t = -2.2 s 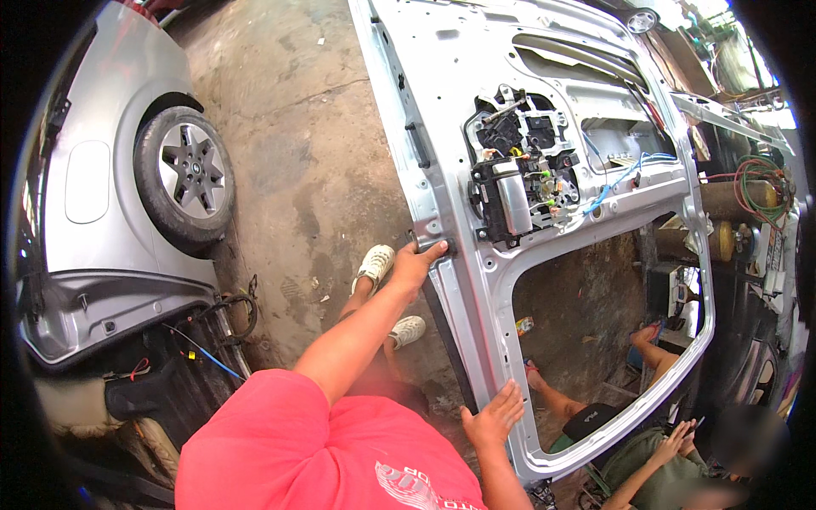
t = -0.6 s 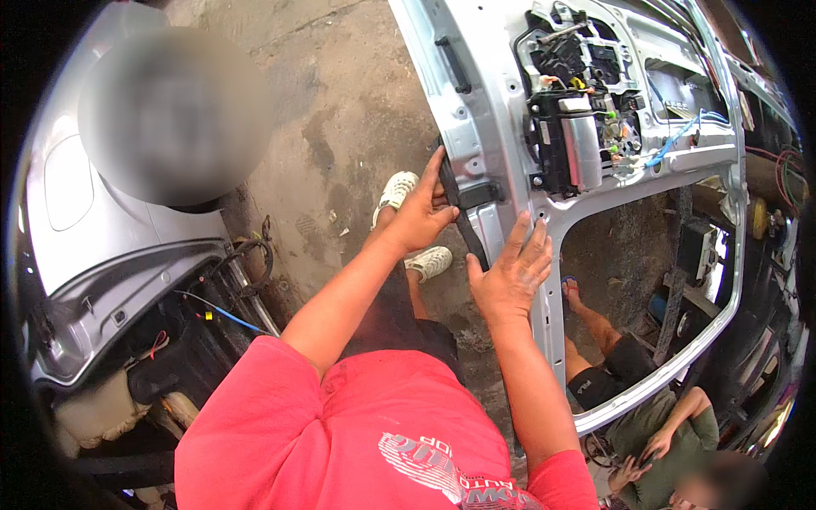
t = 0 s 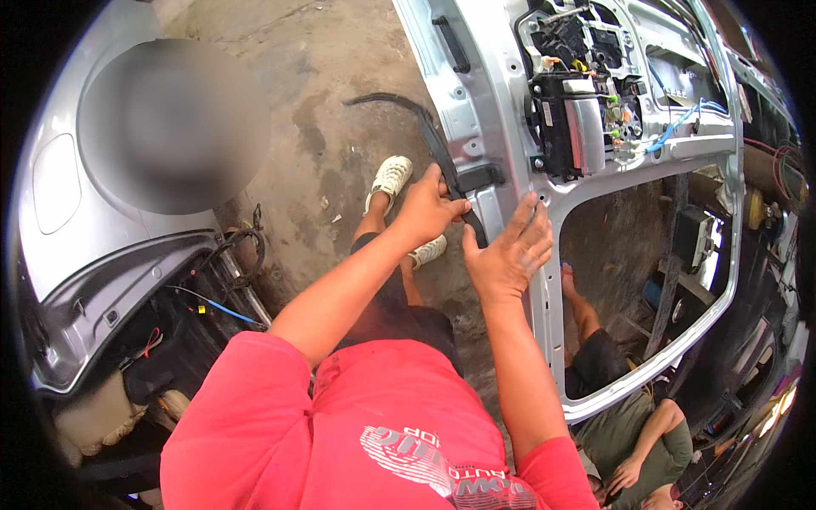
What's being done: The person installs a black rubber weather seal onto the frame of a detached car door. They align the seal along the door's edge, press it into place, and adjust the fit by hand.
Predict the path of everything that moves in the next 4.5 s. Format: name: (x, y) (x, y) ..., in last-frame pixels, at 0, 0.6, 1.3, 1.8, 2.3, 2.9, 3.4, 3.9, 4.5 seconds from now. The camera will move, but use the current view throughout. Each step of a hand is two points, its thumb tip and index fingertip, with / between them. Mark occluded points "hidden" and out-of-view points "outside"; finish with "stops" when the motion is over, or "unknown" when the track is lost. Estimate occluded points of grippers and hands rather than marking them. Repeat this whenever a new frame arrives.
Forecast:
black rubber weather seal: (456, 194) (447, 189) (448, 182) (447, 188) (447, 187) (447, 179) (446, 171) (446, 172) (442, 164)
left hand: (466, 207)/(454, 177) (446, 192)/(443, 166) (436, 187)/(430, 162) (440, 190)/(435, 165) (437, 192)/(428, 185) (442, 185)/(443, 169) (441, 184)/(446, 175) (441, 185)/(443, 179) (430, 156)/(432, 156)
right hand: (474, 230)/(537, 194) (463, 216)/(534, 184) (457, 218)/(526, 190) (453, 214)/(519, 188) stops

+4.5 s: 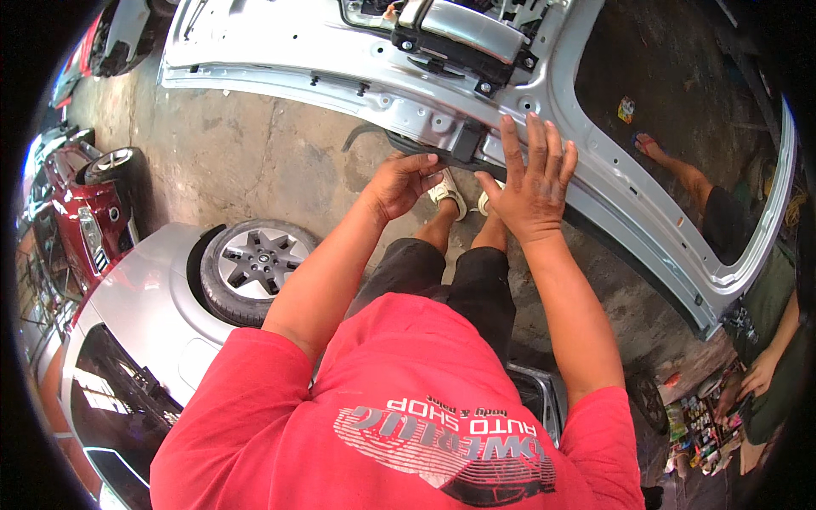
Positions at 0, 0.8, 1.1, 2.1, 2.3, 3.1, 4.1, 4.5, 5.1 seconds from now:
black rubber weather seal: (441, 154) (444, 163) (444, 158) (425, 109) (430, 104) (422, 112) (428, 122) (435, 115) (424, 112)
left hand: (430, 155)/(436, 149) (440, 170)/(440, 150) (441, 155)/(446, 149) (446, 143)/(455, 134) (452, 137)/(457, 130) (430, 132)/(432, 113) (438, 139)/(425, 113) (444, 140)/(430, 107) (434, 135)/(420, 102)
right hand: (485, 176)/(505, 117) (493, 175)/(519, 119) (494, 173)/(520, 117) (519, 165)/(521, 84) (520, 165)/(527, 85) (526, 168)/(531, 90) (486, 180)/(468, 105) (454, 146)/(439, 96) (453, 143)/(430, 90)

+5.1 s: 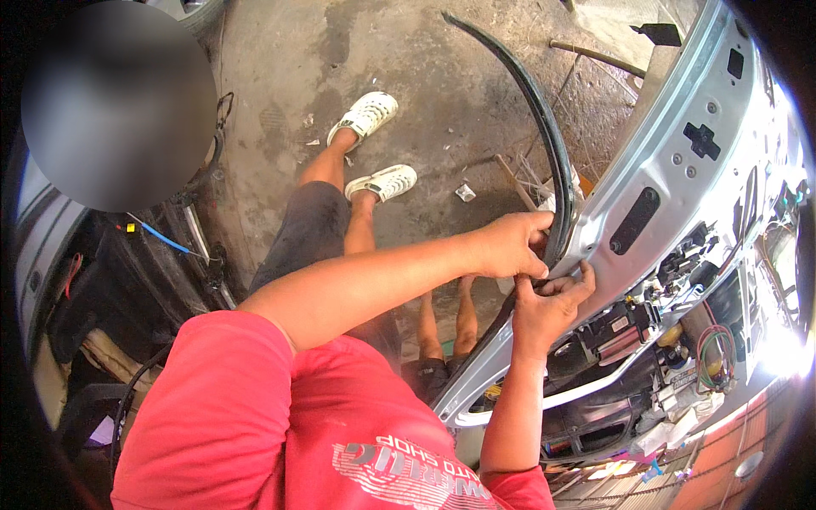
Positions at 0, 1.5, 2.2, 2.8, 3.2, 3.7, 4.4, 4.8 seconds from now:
black rubber weather seal: (557, 245) (492, 241) (512, 249) (507, 228) (515, 239) (509, 243) (512, 237) (513, 254)
left hand: (544, 277)/(568, 241) (530, 252)/(538, 214) (531, 248)/(538, 218) (555, 166)/(551, 163) (563, 178)/(546, 173) (582, 185)/(569, 173) (582, 201)/(567, 185) (583, 209)/(570, 192)
right hand: (524, 270)/(581, 261) (493, 290)/(481, 274) (510, 301)/(520, 299) (517, 263)/(542, 262) (522, 268)/(545, 272) (521, 263)/(541, 272) (532, 258)/(550, 265) (535, 269)/(551, 274)

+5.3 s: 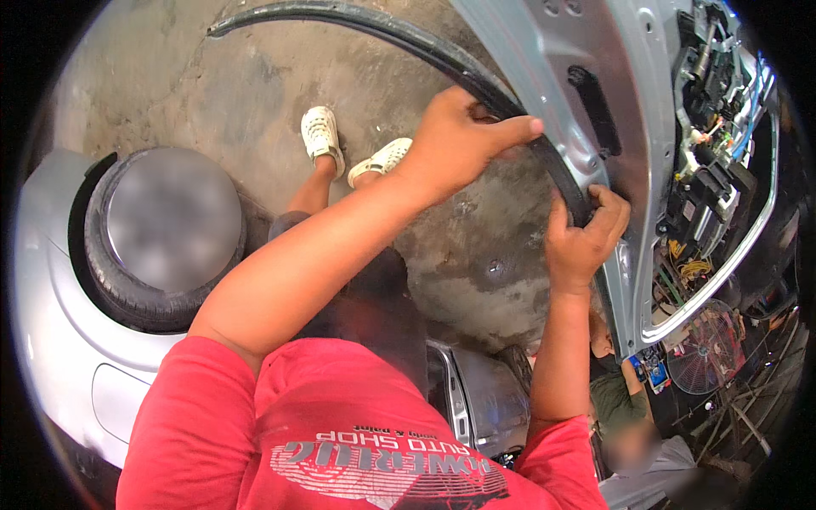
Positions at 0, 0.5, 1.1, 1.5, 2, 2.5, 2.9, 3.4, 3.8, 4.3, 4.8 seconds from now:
black rubber weather seal: (567, 185) (520, 135) (530, 138) (693, 218) (621, 123) (559, 359) (498, 427) stops
black smartphone: hidden hidden hidden hidden hidden hidden (347, 440) (334, 412) (321, 409) (306, 410) (309, 425)
left hand: (536, 130)/(524, 120) (345, 39)/(356, 31) (340, 69)/(340, 38) (334, 66)/(338, 43) (341, 27)/(353, 38) outside/(349, 15) (490, 190)/(475, 169) (549, 329)/(551, 319) (562, 308)/(566, 294) (554, 323)/(558, 313) (550, 323)/(551, 315)
right hand: (565, 197)/(594, 188) (511, 174)/(537, 132) (507, 157)/(541, 125) (666, 202)/(700, 190) (585, 171)/(610, 143) (402, 323)/(404, 317) (369, 367)/(368, 363) (336, 430)/(329, 442) (329, 428)/(319, 429) (322, 428)/(319, 428) (320, 419)/(317, 418)

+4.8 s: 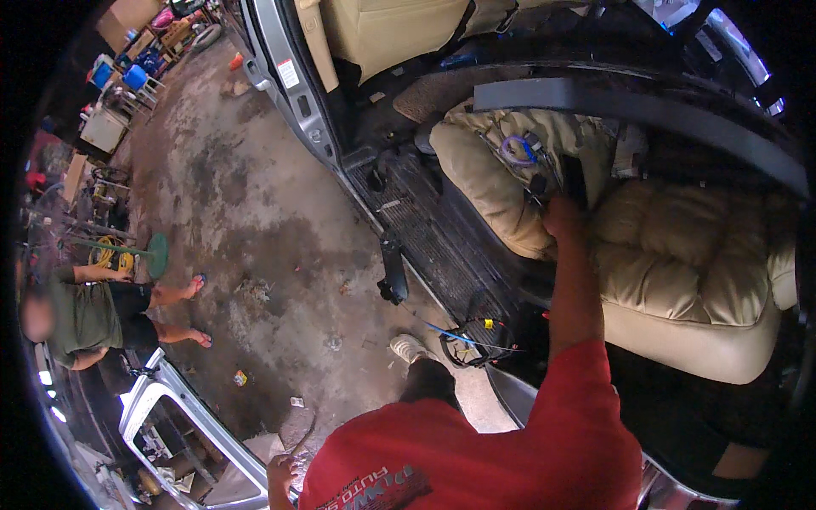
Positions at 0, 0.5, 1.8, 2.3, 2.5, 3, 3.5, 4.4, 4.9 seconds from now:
blue tape roll: (518, 150) (518, 149) (518, 149) (529, 149) (534, 149) (533, 143) (584, 153) (584, 153) hidden
left hand: (292, 460)/(290, 455) (291, 456)/(289, 452) (308, 482)/(305, 479) (303, 474)/(300, 472) (302, 469)/(300, 466) (302, 473)/(299, 471) (306, 469)/(302, 466) (312, 474)/(310, 472) (344, 503)/(342, 503)
right hand: (549, 208)/(554, 201) (530, 167)/(530, 158) (530, 151)/(527, 151) (554, 154)/(551, 145) (554, 160)/(555, 153) (553, 143)/(554, 142) (552, 146)/(554, 146) (509, 152)/(507, 142) (507, 147)/(507, 140)

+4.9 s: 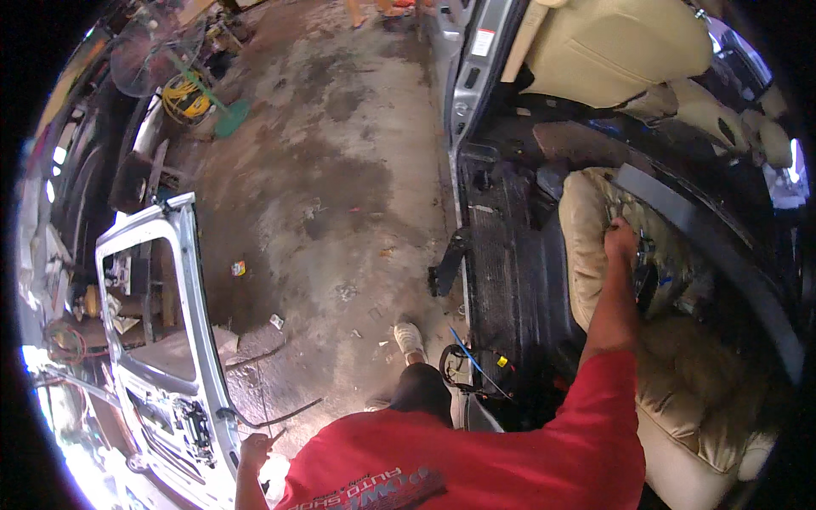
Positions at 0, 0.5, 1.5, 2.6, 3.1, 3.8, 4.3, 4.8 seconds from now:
black rubber weather seal: (252, 425) (252, 425) (252, 425) (259, 428) (252, 463) (258, 467) (258, 470) (252, 465)
left hand: (270, 440)/(268, 438) (283, 470)/(281, 469) (327, 493)/(331, 489) (333, 456)/(345, 447) (292, 477)/(290, 470) (285, 477)/(286, 471) stops
right hand: (612, 224)/(614, 218) (628, 223)/(625, 228) (286, 467)/(284, 466) (287, 433)/(280, 420) (268, 449)/(269, 442) (261, 441)/(262, 440) stops

